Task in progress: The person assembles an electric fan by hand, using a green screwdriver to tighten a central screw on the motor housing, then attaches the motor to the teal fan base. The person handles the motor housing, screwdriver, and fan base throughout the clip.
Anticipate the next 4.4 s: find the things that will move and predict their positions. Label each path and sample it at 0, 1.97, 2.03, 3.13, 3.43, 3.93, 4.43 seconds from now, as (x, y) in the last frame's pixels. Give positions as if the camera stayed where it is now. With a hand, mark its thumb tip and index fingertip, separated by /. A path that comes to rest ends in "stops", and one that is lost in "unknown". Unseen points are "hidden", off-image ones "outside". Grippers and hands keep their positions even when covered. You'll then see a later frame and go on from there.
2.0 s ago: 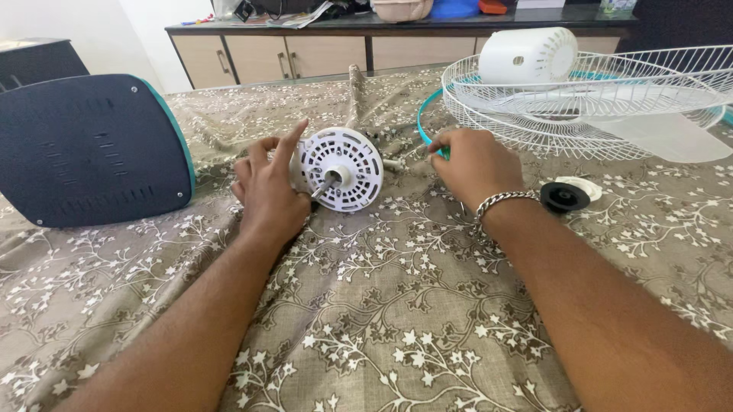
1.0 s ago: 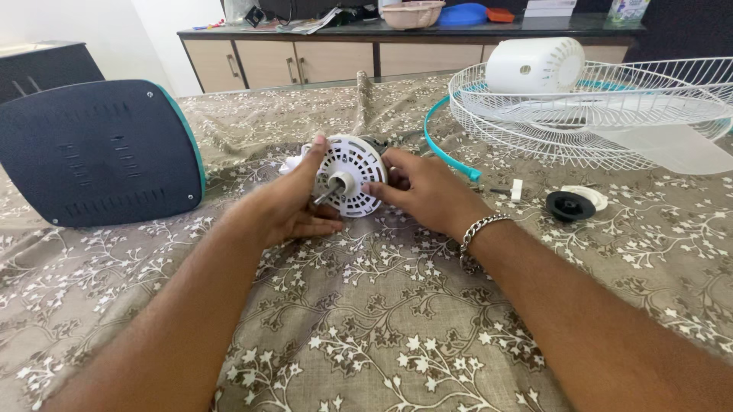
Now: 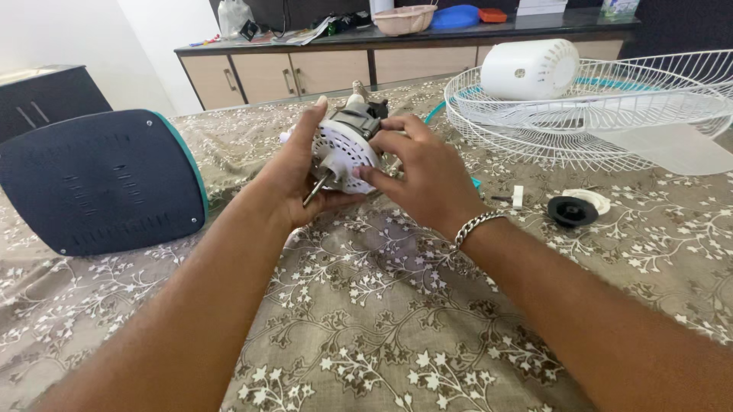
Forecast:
fan motor with white vented faceplate and shaft: (347, 147) (310, 140) (302, 145) (314, 171) (324, 169) (342, 185) (330, 205)
white plastic motor housing cover: (528, 70) hidden hidden (395, 145) (407, 142) (409, 137) (377, 158)
left hand: (321, 102)/(350, 140) (268, 119)/(318, 134) (259, 123)/(307, 136) (283, 157)/(317, 150) (291, 160)/(325, 150) (314, 173)/(339, 177) (309, 162)/(336, 167)

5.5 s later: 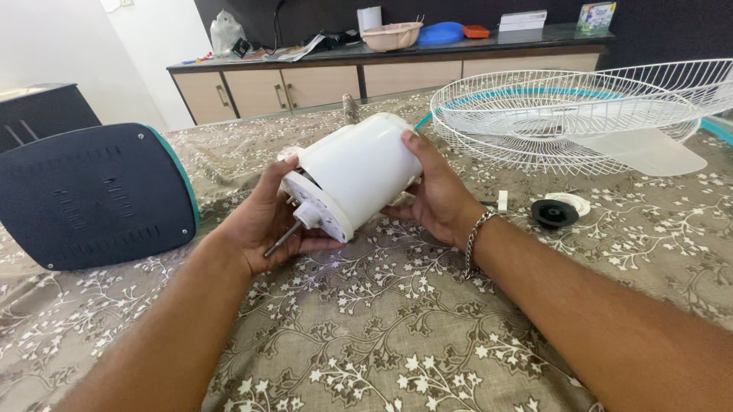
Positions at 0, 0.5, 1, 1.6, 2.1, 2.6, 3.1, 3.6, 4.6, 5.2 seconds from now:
fan motor with white vented faceplate and shaft: (315, 207) (313, 218) (314, 221) (318, 177) (353, 114) (333, 141) (330, 152) (330, 146) (338, 142) (325, 140)
white plastic motor housing cover: (361, 168) (354, 180) (355, 188) (369, 167) (357, 182) (340, 205) (335, 214) (333, 215) (339, 207) (332, 199)
left hand: (289, 154)/(335, 177) (295, 157)/(332, 183) (303, 167)/(329, 193) (285, 115)/(324, 179) (276, 138)/(261, 135) (290, 191)/(290, 118) (288, 187)/(287, 144) (329, 187)/(305, 121) (337, 184)/(313, 115) (300, 187)/(287, 134)
right hand: (409, 135)/(389, 140) (403, 148)/(396, 134) (394, 156)/(399, 141) (361, 229)/(378, 122) (346, 206)/(385, 131) (340, 228)/(364, 152) (345, 232)/(367, 156) (338, 246)/(366, 151) (327, 239)/(376, 149) (326, 237)/(365, 169)

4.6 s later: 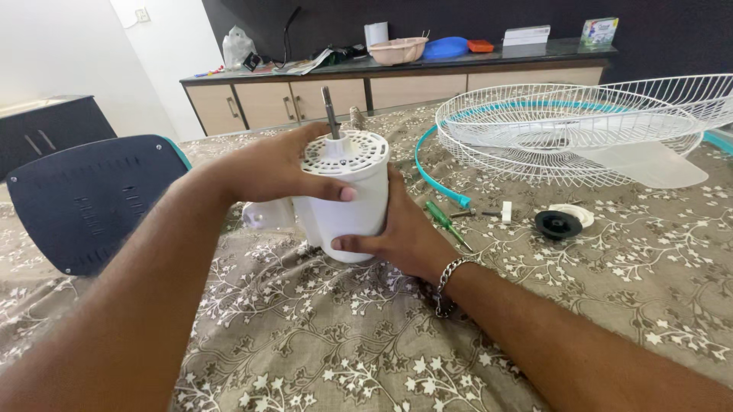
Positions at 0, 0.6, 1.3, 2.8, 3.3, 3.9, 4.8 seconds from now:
fan motor with white vented faceplate and shaft: (346, 152) (334, 150) (323, 156) (326, 135) (344, 138) (345, 142) (337, 152)
white plastic motor housing cover: (346, 215) (340, 208) (338, 216) (327, 200) (333, 201) (332, 206) (335, 208)
left hand: (345, 192)/(322, 126) (309, 195)/(297, 144) (322, 204)/(311, 115) (325, 179)/(319, 102) (351, 153)/(322, 126) (360, 168)/(331, 132) (343, 165)/(320, 134)
right hand: (334, 246)/(382, 159) (333, 243)/(372, 178) (329, 252)/(371, 164) (346, 216)/(391, 158) (335, 238)/(376, 169) (335, 240)/(374, 182) (339, 227)/(368, 143)

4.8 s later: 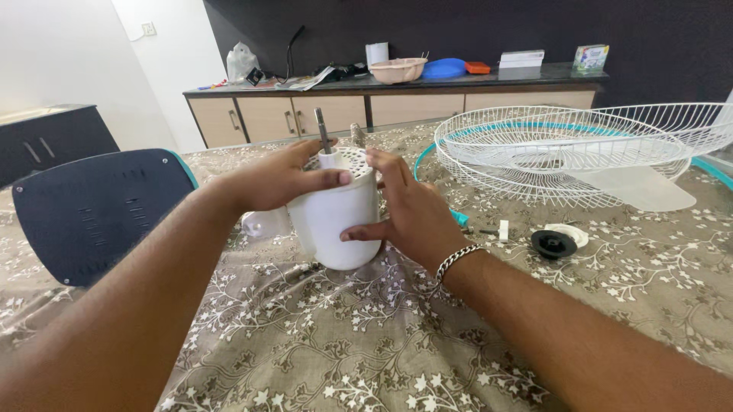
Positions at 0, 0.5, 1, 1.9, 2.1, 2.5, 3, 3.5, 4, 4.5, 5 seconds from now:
left hand: (347, 175)/(324, 144) (316, 132)/(314, 125) (307, 166)/(309, 147) (300, 169)/(302, 149) (281, 157)/(299, 146) (285, 164)/(301, 150) (292, 181)/(303, 147) (303, 183)/(310, 158) (303, 162)/(312, 148) (304, 168)/(304, 150) (354, 183)/(321, 136)
right hand: (343, 236)/(372, 154) (342, 235)/(371, 148) (344, 238)/(374, 157) (341, 234)/(368, 165) (344, 231)/(376, 164) (345, 234)/(375, 157) (339, 222)/(383, 144) (334, 181)/(367, 166) (339, 199)/(370, 163) (333, 236)/(357, 160) (367, 213)/(405, 169)

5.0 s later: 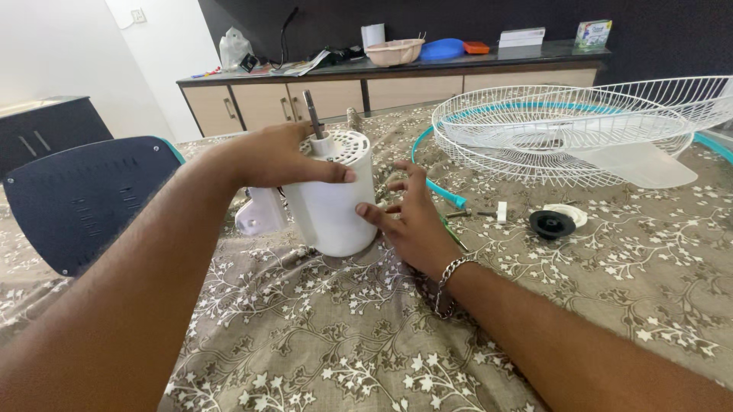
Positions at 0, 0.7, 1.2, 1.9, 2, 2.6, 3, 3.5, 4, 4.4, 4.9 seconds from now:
fan motor with white vented faceplate and shaft: (336, 149) (333, 154) (338, 159) (360, 204) (362, 204) (356, 216) stops
white plastic motor housing cover: (336, 207) (336, 212) (347, 205) (364, 160) (356, 159) (338, 175) stops
teal fan base with dark underside: (82, 199) (82, 199) (82, 199) (82, 199) (82, 199) (82, 199) (131, 217) (134, 214) (153, 210) (142, 217) (133, 214)
left hand: (348, 179)/(315, 132) (341, 195)/(320, 124) (327, 212)/(332, 120) (364, 247)/(357, 177) (365, 250)/(355, 174) (219, 161)/(172, 114) (176, 140)/(130, 136) (89, 193)/(51, 159) (109, 175)/(99, 158) (245, 261)/(269, 218) (238, 252)/(244, 204)
right hand: (361, 208)/(400, 164) (380, 192)/(398, 180) (380, 190)/(393, 184) (381, 190)/(386, 159) (384, 189)/(385, 161) (382, 193)/(377, 173) (374, 198)/(367, 171) (370, 198)/(371, 173) (362, 204)/(375, 174) (370, 192)/(379, 173) (364, 246)/(346, 201)

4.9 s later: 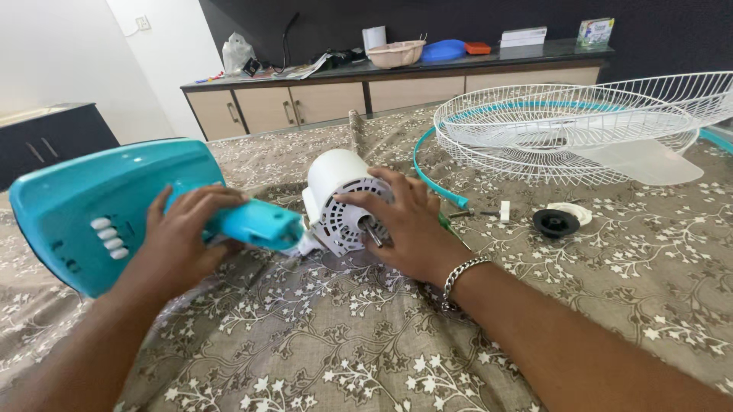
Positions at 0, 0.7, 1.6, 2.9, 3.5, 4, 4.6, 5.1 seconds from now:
fan motor with white vented faceplate and shaft: (354, 217) (353, 214) (351, 212) (365, 204) (342, 169) (337, 148) (356, 128) (378, 124)
white plastic motor housing cover: (336, 171) (336, 168) (335, 165) (330, 162) (344, 130) (346, 209) (358, 189) (378, 179)
teal fan base with dark underside: (132, 211) (128, 205) (117, 177) (147, 196) (147, 196) (147, 196) (147, 196) (161, 205)
left hand: (239, 251)/(245, 202) (204, 199)/(224, 172) (265, 218)/(254, 168) (356, 257)/(351, 155) (353, 220)/(314, 120) (324, 194)/(327, 100) (189, 187)/(133, 200) (251, 214)/(255, 226)
right hand: (365, 243)/(347, 198) (353, 237)/(342, 202) (349, 237)/(336, 209) (356, 230)/(378, 165) (358, 202)/(394, 152) (351, 255)/(386, 148) (350, 225)/(412, 130) (364, 208)/(425, 129)

